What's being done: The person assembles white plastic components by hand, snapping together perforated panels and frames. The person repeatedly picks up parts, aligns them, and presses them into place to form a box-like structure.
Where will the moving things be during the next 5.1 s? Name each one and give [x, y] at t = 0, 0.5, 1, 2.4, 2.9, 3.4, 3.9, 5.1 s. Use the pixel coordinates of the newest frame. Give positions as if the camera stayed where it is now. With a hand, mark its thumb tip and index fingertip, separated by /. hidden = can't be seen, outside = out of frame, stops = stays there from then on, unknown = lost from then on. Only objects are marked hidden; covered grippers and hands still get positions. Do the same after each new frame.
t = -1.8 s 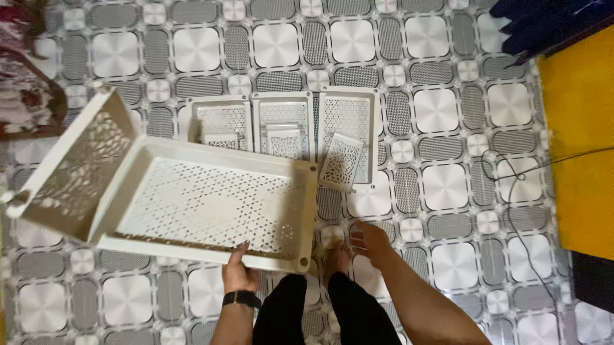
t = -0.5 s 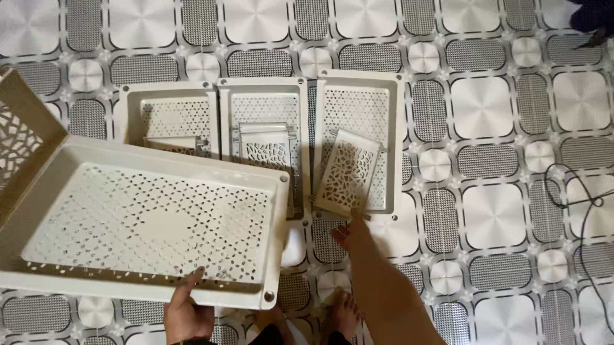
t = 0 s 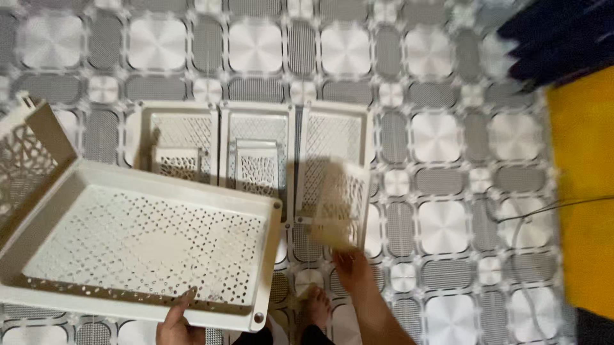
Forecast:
white perforated tray with attached end panel: [144, 244] [117, 313] outside outside outside outside outside outside
white lattice side panel: [341, 204] [351, 297] outside outside outside outside outside outside
left hand: [185, 296]/[190, 286] outside outside outside outside outside outside outside
right hand: [352, 249]/[346, 247] outside/[370, 341] outside outside outside outside outside outside

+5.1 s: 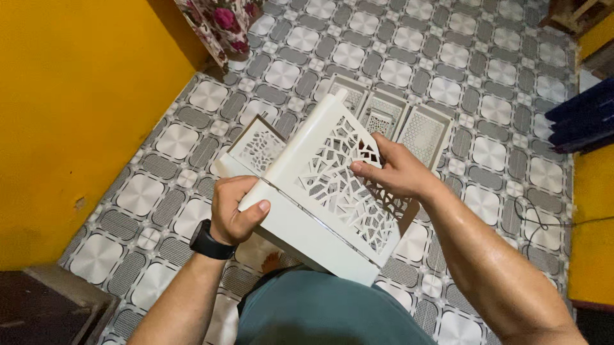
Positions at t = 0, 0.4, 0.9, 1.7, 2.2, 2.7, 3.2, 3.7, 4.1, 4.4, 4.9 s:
white perforated tray with attached end panel: [302, 235] [292, 232] [274, 257] [284, 266] [300, 244] [314, 235] [316, 241] [323, 244] [322, 243] [293, 216] [324, 226]
white lattice side panel: [341, 182] [320, 162] [307, 184] [323, 196] [344, 174] [361, 194] [360, 201] [364, 207] [366, 209] [309, 143] [319, 159]
left hand: [267, 204]/[258, 201] [215, 195]/[228, 195] [186, 211]/[214, 212] [204, 213]/[229, 205] [229, 196]/[239, 197] [302, 208]/[286, 199] [299, 220]/[284, 213] [311, 224]/[294, 214] [309, 225]/[295, 217] [218, 206]/[234, 196] [238, 221]/[231, 199]
right hand: [353, 167]/[353, 147] [401, 138]/[419, 99] [392, 171]/[389, 167] [399, 206]/[377, 194] [415, 191]/[405, 144] [306, 140]/[323, 142] [299, 160]/[324, 168] [314, 166]/[335, 172] [310, 172]/[330, 177] [412, 167]/[434, 136] [392, 217]/[390, 200]

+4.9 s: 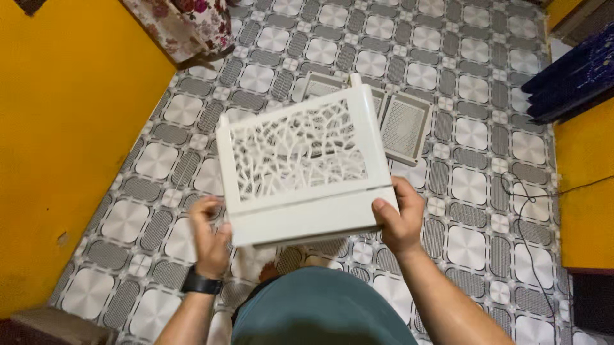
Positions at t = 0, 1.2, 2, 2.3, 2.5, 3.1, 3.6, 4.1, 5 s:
white perforated tray with attached end panel: [312, 218] [309, 253] [320, 224] [323, 180] [315, 188] [284, 225] [292, 226] [292, 225] [280, 228]
white lattice side panel: [299, 151] [285, 208] [288, 157] [330, 104] [321, 120] [335, 196] [345, 201] [346, 204] [347, 198]
left hand: [225, 223]/[215, 203] [365, 171]/[330, 175] [348, 158]/[342, 113] [226, 182]/[246, 154] [239, 174]/[249, 169] [276, 194]/[259, 183] [284, 200]/[266, 190] [284, 202]/[266, 193] [268, 191]/[250, 178]
right hand: [378, 202]/[375, 184] [363, 228]/[376, 187] [389, 187]/[402, 157] [419, 180]/[419, 163] [395, 195]/[398, 175] [318, 147]/[323, 122] [318, 140]/[343, 139] [317, 144]/[342, 145] [364, 146]/[361, 110]

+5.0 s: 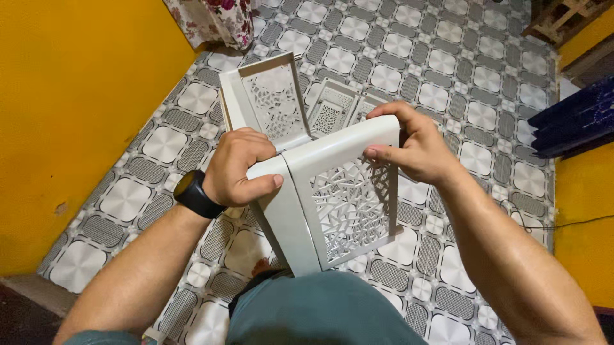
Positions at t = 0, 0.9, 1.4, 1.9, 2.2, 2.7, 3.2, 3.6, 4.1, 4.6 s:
white perforated tray with attached end panel: [283, 220] [286, 222] [261, 214] [275, 223] [273, 217] [305, 221] [257, 157] [253, 158] [323, 225] [306, 196]
white lattice side panel: [350, 199] [357, 211] [332, 175] [323, 182] [322, 179] [360, 177] [370, 190] [373, 195] [373, 201] [313, 131]
left hand: [277, 184]/[260, 169] [295, 199]/[276, 184] [238, 175]/[223, 171] [247, 169]/[234, 179] [247, 170]/[232, 176] [298, 197]/[276, 192] [298, 207]/[277, 203] [311, 208]/[290, 202] [314, 203]/[294, 201] [228, 178]/[238, 188]
right hand: [372, 152]/[372, 118] [350, 144]/[360, 156] [394, 121]/[419, 84] [340, 186]/[353, 160] [342, 183]/[357, 153] [365, 80]/[365, 69] [362, 147]/[355, 134] [356, 169]/[352, 145] [329, 147]/[350, 154] [414, 170]/[436, 140]

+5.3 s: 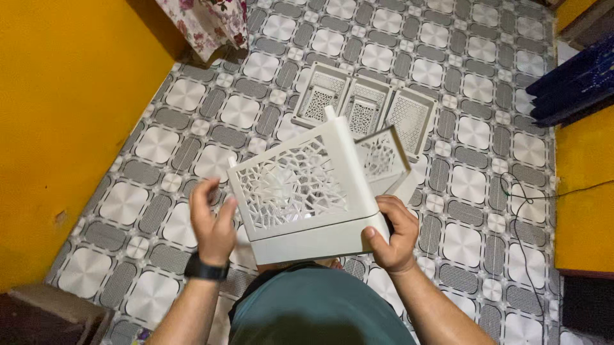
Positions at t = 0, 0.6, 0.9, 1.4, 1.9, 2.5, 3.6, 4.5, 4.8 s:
white perforated tray with attached end panel: [317, 242] [346, 256] [342, 258] [329, 263] [316, 261] [297, 259] [288, 259] [269, 220] [243, 224]
white lattice side panel: [293, 184] [282, 218] [288, 219] [280, 216] [280, 215] [266, 209] [257, 206] [254, 147] [249, 154]
left hand: [233, 200]/[218, 180] [330, 154]/[302, 148] [328, 156]/[301, 151] [327, 147]/[296, 136] [325, 141]/[290, 142] [310, 141]/[271, 144] [283, 164]/[252, 136] [186, 235]/[199, 222] [183, 221]/[181, 211]
right hand: [366, 228]/[371, 207] [360, 253]/[367, 213] [361, 251]/[369, 209] [363, 251]/[370, 211] [354, 240]/[362, 203] [341, 237]/[348, 201] [338, 229]/[342, 194] [357, 201]/[363, 168] [333, 201]/[354, 164]

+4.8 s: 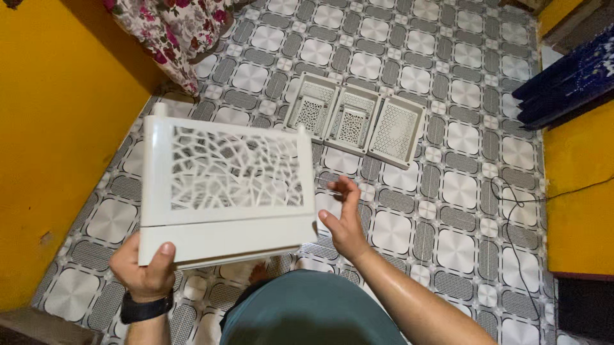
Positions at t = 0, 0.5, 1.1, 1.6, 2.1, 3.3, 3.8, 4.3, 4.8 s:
white perforated tray with attached end panel: [230, 240] [151, 256] [147, 209] [161, 198] [174, 204] [182, 186] [198, 176] [207, 174] [244, 218]
white lattice side panel: [233, 170] [241, 236] [268, 264] [279, 256] [286, 264] [286, 250] [313, 239] [314, 242] [319, 200]
left hand: [167, 241]/[166, 230] [170, 273]/[155, 253] [198, 289]/[187, 266] [220, 280]/[210, 255] [232, 285]/[218, 264] [242, 252]/[226, 239] [249, 241]/[227, 225] [249, 236]/[229, 222] [238, 191]/[221, 181]
right hand: [319, 211]/[338, 173] [285, 193]/[302, 138] [289, 228]/[291, 209] [302, 228]/[301, 198] [268, 257]/[300, 222] [272, 240]/[299, 211] [358, 117]/[328, 140] [363, 147]/[336, 174] [344, 184]/[333, 173]

